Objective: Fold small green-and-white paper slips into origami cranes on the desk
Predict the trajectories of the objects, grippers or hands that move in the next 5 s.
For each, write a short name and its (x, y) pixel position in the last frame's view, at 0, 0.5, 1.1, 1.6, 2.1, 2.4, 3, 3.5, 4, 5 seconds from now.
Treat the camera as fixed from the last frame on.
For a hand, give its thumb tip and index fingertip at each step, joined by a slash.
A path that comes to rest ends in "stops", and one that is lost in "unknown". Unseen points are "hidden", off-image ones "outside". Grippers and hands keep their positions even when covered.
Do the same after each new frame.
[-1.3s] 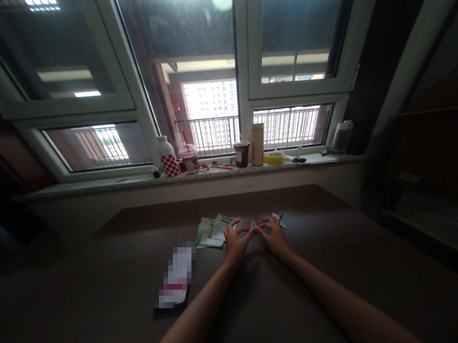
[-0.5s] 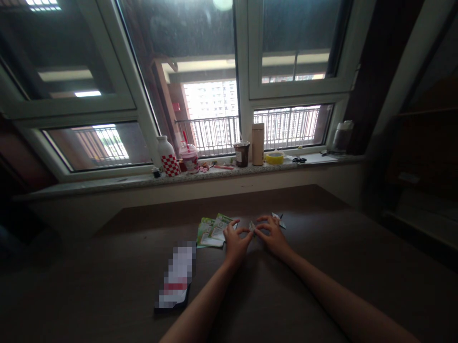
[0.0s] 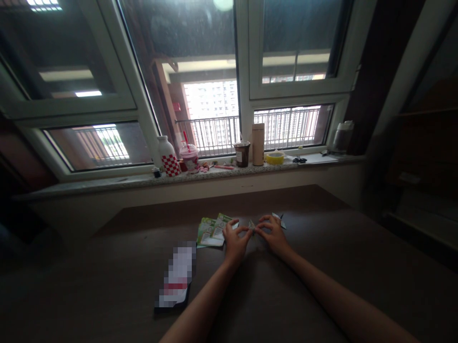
folded paper crane: (252, 228) (252, 229) (252, 231) (254, 234) stops

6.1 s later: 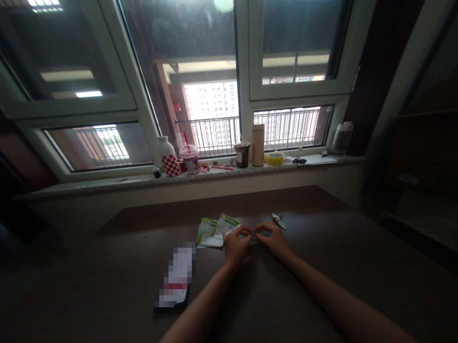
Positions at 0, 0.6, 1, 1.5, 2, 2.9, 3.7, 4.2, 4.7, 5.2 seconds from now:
right hand: (255, 233)/(253, 232) (255, 235)/(256, 234) (258, 233)/(257, 233) (257, 235)/(257, 235) (257, 234)/(254, 233) (254, 235)/(255, 235) (258, 232)/(256, 232) (256, 228)/(255, 223) (254, 229)/(254, 232) (253, 230)/(254, 231)

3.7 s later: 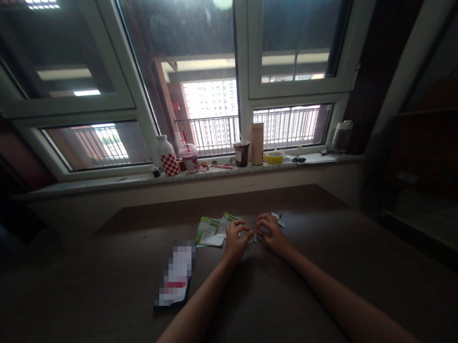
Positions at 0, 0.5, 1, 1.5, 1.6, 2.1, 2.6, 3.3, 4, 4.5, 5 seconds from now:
left hand: (252, 233)/(252, 231) (252, 232)/(251, 232) (251, 230)/(250, 228) (251, 229)/(250, 229) (250, 229)/(250, 229) (249, 230)/(250, 230) (249, 231)/(250, 231) (249, 231)/(250, 231) (248, 231)/(249, 232) (247, 231)/(248, 231) (243, 227)/(244, 228)
right hand: (257, 230)/(256, 231) (255, 227)/(254, 221) (253, 228)/(254, 230) (253, 229)/(253, 230) (253, 229)/(253, 230) (252, 230)/(254, 231) (252, 230)/(253, 230) (251, 229)/(252, 229) (252, 230)/(253, 230) (251, 230)/(252, 228) (251, 235)/(252, 236)

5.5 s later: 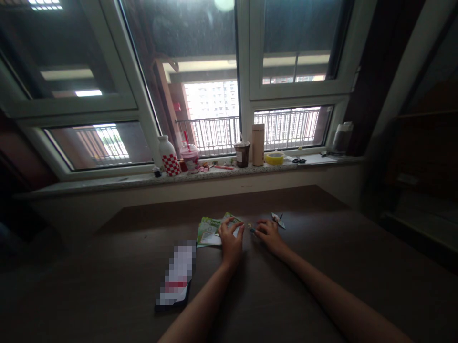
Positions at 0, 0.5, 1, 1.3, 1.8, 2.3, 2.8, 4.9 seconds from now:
folded paper crane: (252, 229) (254, 233) (255, 233) (254, 234) (254, 234) (253, 236) (253, 234) (255, 238)
left hand: (242, 226)/(243, 223) (248, 231)/(250, 233) (249, 232)/(249, 236) (249, 233)/(250, 235) (251, 233)/(250, 236) (249, 233)/(250, 237) (249, 233)/(250, 235) (249, 236)/(246, 235)

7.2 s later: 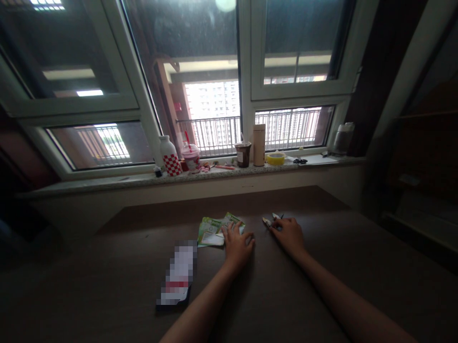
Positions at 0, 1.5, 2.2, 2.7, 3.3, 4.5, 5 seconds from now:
green-and-white paper slip: (232, 223) (234, 225) (241, 228) (245, 229) (248, 232) (249, 234) (250, 235)
left hand: (253, 240)/(254, 235) (241, 235)/(242, 230) (243, 236)/(247, 237) (251, 236)/(253, 238) (252, 243)/(252, 235) (245, 236)/(249, 224) (246, 236)/(248, 236)
right hand: (272, 227)/(272, 226) (266, 225)/(262, 225) (259, 237)/(253, 232) (259, 239)/(252, 238) (258, 242)/(254, 240) (258, 233)/(256, 230) (258, 236)/(255, 237)

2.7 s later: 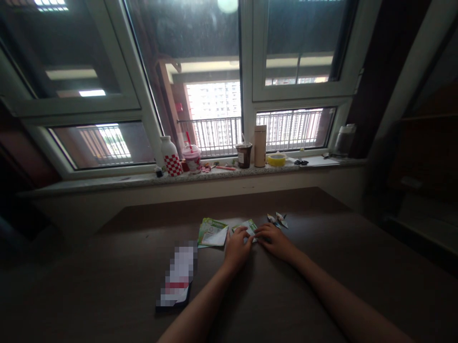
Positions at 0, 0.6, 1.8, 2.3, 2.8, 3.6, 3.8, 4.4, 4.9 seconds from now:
left hand: (251, 237)/(253, 240) (252, 244)/(252, 237) (245, 237)/(249, 225) (246, 237)/(248, 237) (249, 239)/(249, 237) (249, 241)/(252, 238) (248, 242)/(249, 238) stops

